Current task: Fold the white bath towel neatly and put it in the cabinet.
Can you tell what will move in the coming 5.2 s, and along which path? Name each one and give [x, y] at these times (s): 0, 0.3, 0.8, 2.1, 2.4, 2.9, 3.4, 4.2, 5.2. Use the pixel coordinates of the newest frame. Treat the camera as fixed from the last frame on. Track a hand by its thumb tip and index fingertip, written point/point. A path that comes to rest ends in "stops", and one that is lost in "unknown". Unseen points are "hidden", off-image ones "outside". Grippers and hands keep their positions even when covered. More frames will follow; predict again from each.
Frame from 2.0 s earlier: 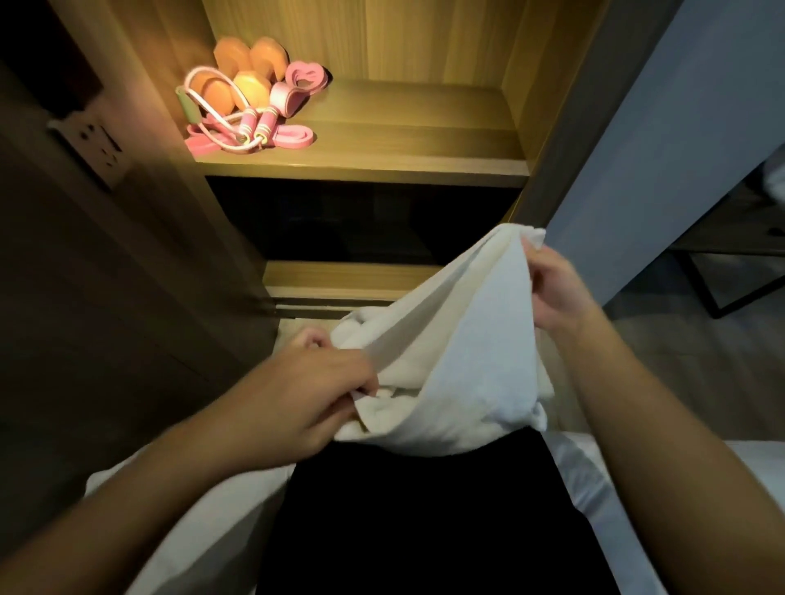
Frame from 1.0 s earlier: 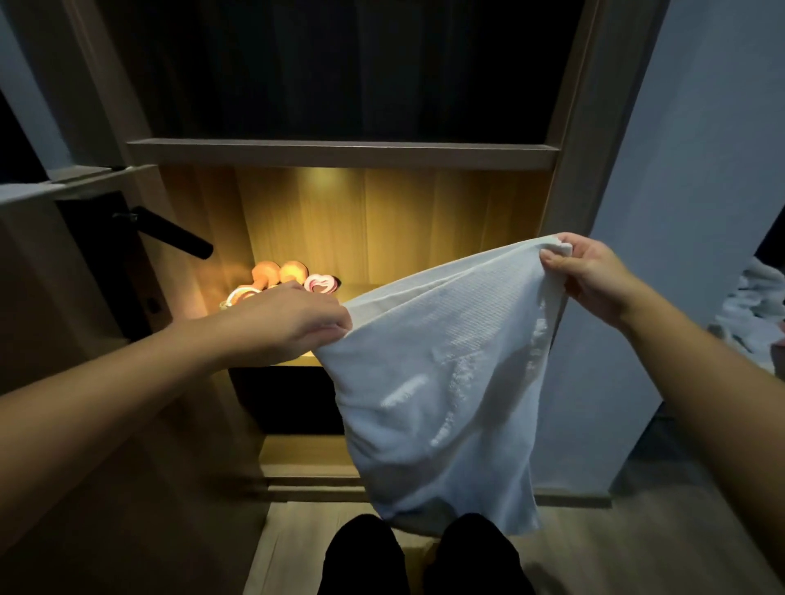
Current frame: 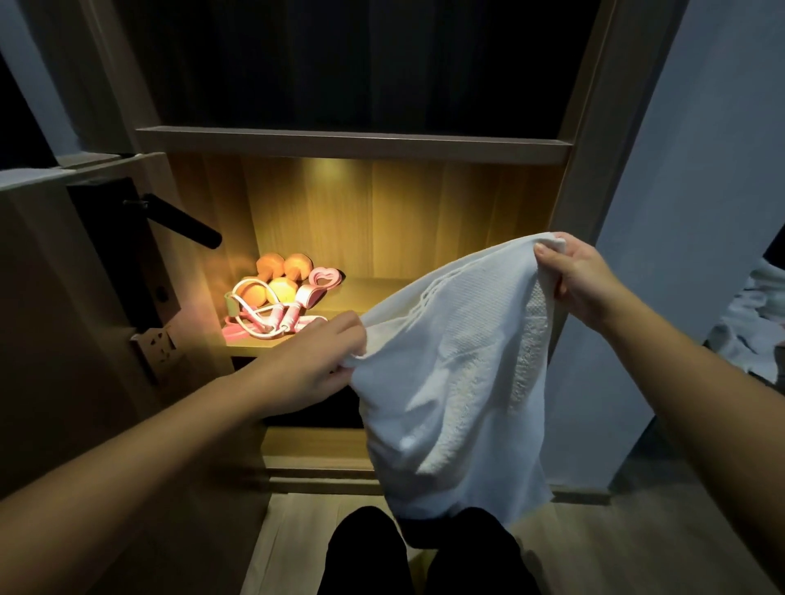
white bath towel: [460, 380] [478, 369] [487, 361] [487, 388] [452, 392] [432, 360] [426, 347] [428, 339] [421, 349]
left hand: [357, 369]/[356, 361] [358, 361]/[374, 329] [352, 307]/[347, 273] [363, 328]/[356, 323] [364, 335]/[373, 311] [350, 247]/[330, 234] [342, 232]/[331, 225] [337, 197]/[332, 196] [329, 243]/[326, 252]
right hand: [532, 246]/[525, 245] [558, 233]/[552, 230] [562, 197]/[557, 196] [568, 252]/[566, 253] [561, 281]/[557, 273] [543, 222]/[550, 215] [531, 208]/[540, 200] [536, 188]/[531, 192] [502, 241]/[494, 250]

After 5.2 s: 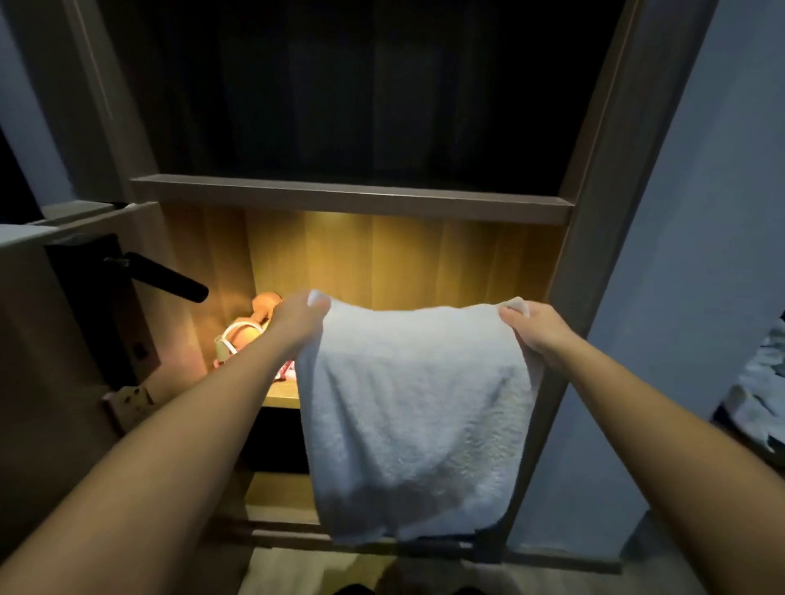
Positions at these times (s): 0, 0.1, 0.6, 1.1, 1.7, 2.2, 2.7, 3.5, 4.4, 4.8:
white bath towel: [413, 417] [412, 405] [406, 405] [405, 402] [416, 389] [436, 492] outside outside outside outside
left hand: [320, 299]/[317, 307] [324, 249]/[320, 252] [319, 256]/[314, 263] [334, 248]/[331, 257] [325, 248]/[327, 258] [240, 273]/[281, 285] [276, 425]/[279, 427] outside outside outside
right hand: [501, 303]/[494, 310] [514, 265]/[508, 273] [503, 264]/[500, 271] [511, 260]/[509, 268] [521, 259]/[516, 259] [632, 281]/[606, 298] [584, 447]/[568, 441] outside outside outside

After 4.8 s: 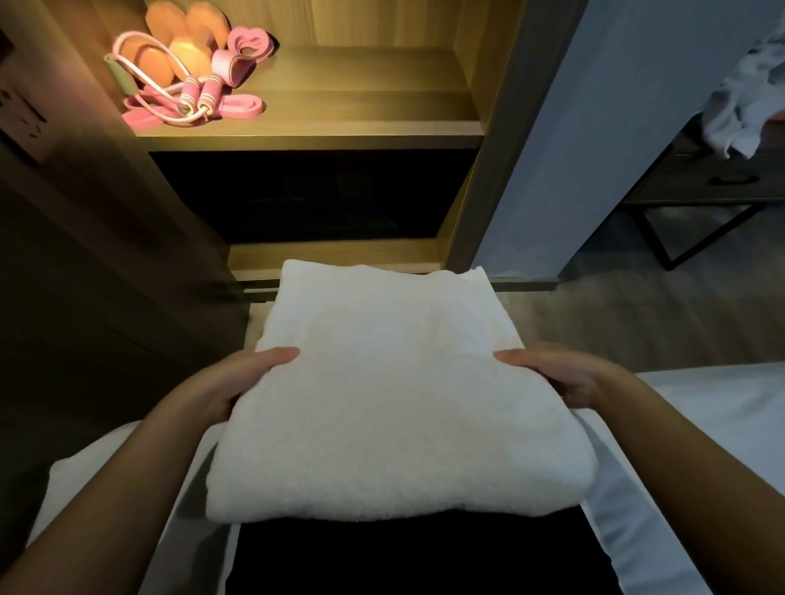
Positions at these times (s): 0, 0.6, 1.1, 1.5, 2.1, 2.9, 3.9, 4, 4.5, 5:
white bath towel: [395, 399] [396, 400] [395, 375] [393, 394] [393, 401] [393, 393] [372, 168] [371, 149] [366, 45] [380, 138]
left hand: [302, 351]/[299, 366] [315, 283]/[297, 297] [301, 258]/[298, 275] [304, 282]/[297, 299] [316, 296]/[300, 313] [316, 291]/[302, 300] [238, 30]/[231, 46] [242, 33]/[244, 51] outside outside
right hand: [487, 358]/[487, 372] [462, 297]/[467, 307] [477, 256]/[484, 257] [467, 285]/[476, 292] [457, 298]/[471, 307] [460, 291]/[468, 299] [498, 44]/[504, 49] [496, 57]/[493, 78] outside [518, 10]/[511, 9]

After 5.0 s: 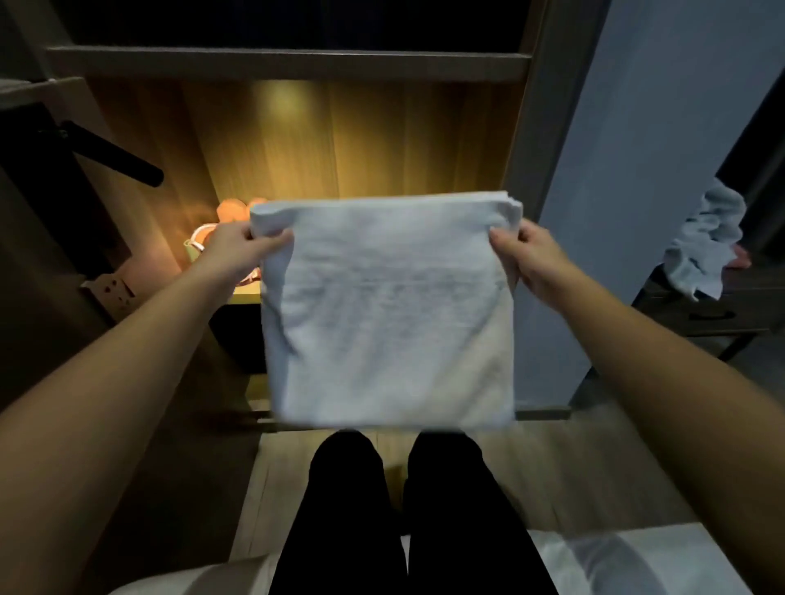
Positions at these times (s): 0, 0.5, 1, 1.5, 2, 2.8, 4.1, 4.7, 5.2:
white bath towel: [390, 313] [391, 352] [385, 363] [398, 416] [403, 529] [398, 509] [398, 499] [396, 495] [399, 508]
left hand: [289, 231]/[288, 232] [295, 258]/[296, 262] [290, 257]/[273, 271] [243, 294]/[249, 307] [305, 367]/[303, 377] [318, 410]/[287, 423] [292, 500]/[278, 534] [286, 499]/[280, 523] [290, 490]/[279, 524]
right hand: [487, 231]/[483, 227] [480, 248]/[476, 249] [480, 267]/[488, 282] [544, 301]/[537, 312] [503, 379]/[506, 387] [460, 403]/[474, 405] [496, 471]/[509, 494] [504, 484]/[520, 517] [500, 466]/[514, 497]

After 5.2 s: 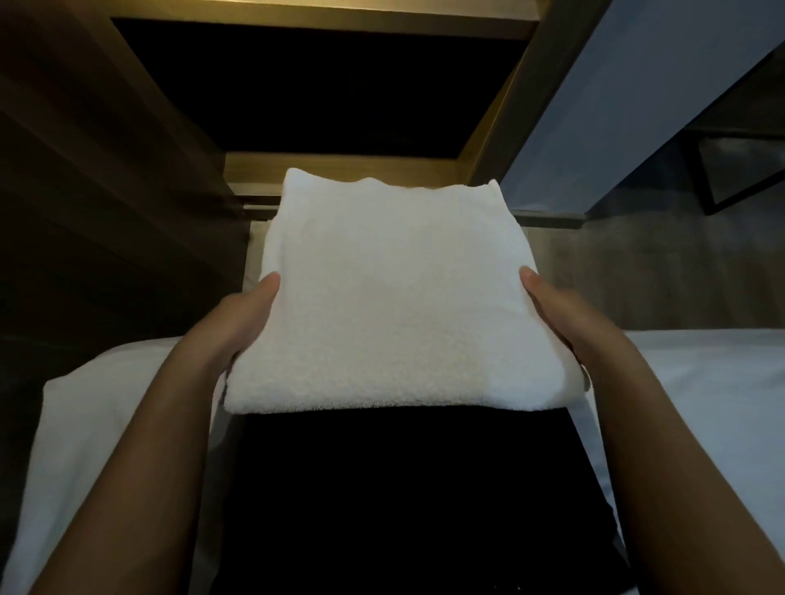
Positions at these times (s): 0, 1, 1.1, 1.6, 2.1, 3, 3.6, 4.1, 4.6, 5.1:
white bath towel: [399, 298] [400, 321] stops
left hand: [273, 272]/[268, 304] [288, 239]/[278, 264] [283, 241]/[272, 263] [386, 251]/[372, 216] [329, 243]/[303, 219] [290, 282]/[289, 277] [285, 288]/[283, 285] [280, 277]/[270, 252] [326, 215]/[291, 202] [318, 239]/[278, 227]
right hand: [523, 264]/[525, 296] [506, 243]/[516, 263] [506, 245]/[514, 262] [411, 255]/[423, 218] [434, 251]/[461, 214] [341, 242]/[339, 215] [343, 243]/[340, 217] [348, 244]/[343, 214] [450, 220]/[477, 202] [473, 245]/[501, 235]

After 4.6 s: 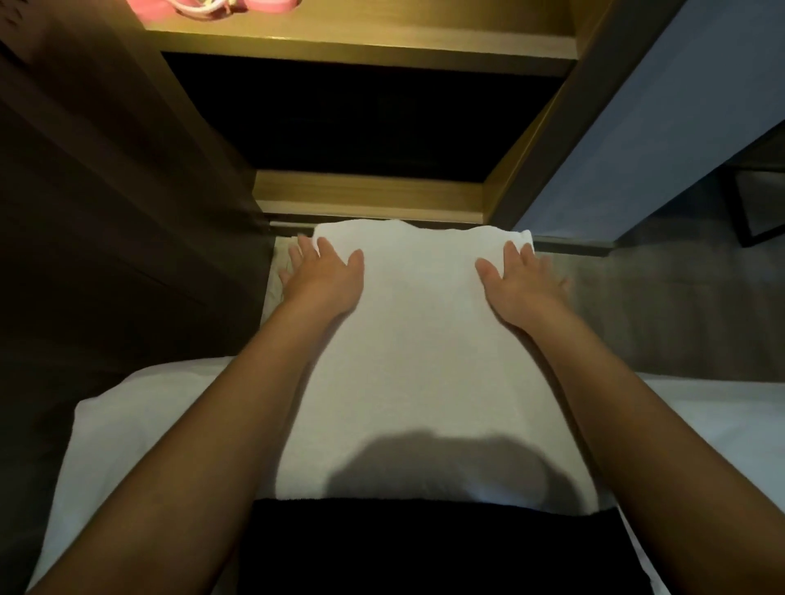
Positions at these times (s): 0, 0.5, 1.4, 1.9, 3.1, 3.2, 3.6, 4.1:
white bath towel: [427, 362] [423, 360] [421, 347] [419, 311] [422, 347] [423, 345] [426, 378] [426, 364]
left hand: [355, 248]/[321, 233] [346, 274]/[307, 258] [309, 314]/[304, 339] [316, 304]/[311, 320] [312, 307]/[303, 340] [316, 297]/[312, 334] [330, 283]/[314, 311] [328, 245]/[313, 264]
right hand: [480, 259]/[507, 239] [503, 285]/[530, 274] [538, 318]/[537, 344] [541, 307]/[545, 333] [535, 311]/[543, 341] [531, 307]/[530, 342] [522, 296]/[521, 327] [521, 256]/[534, 269]

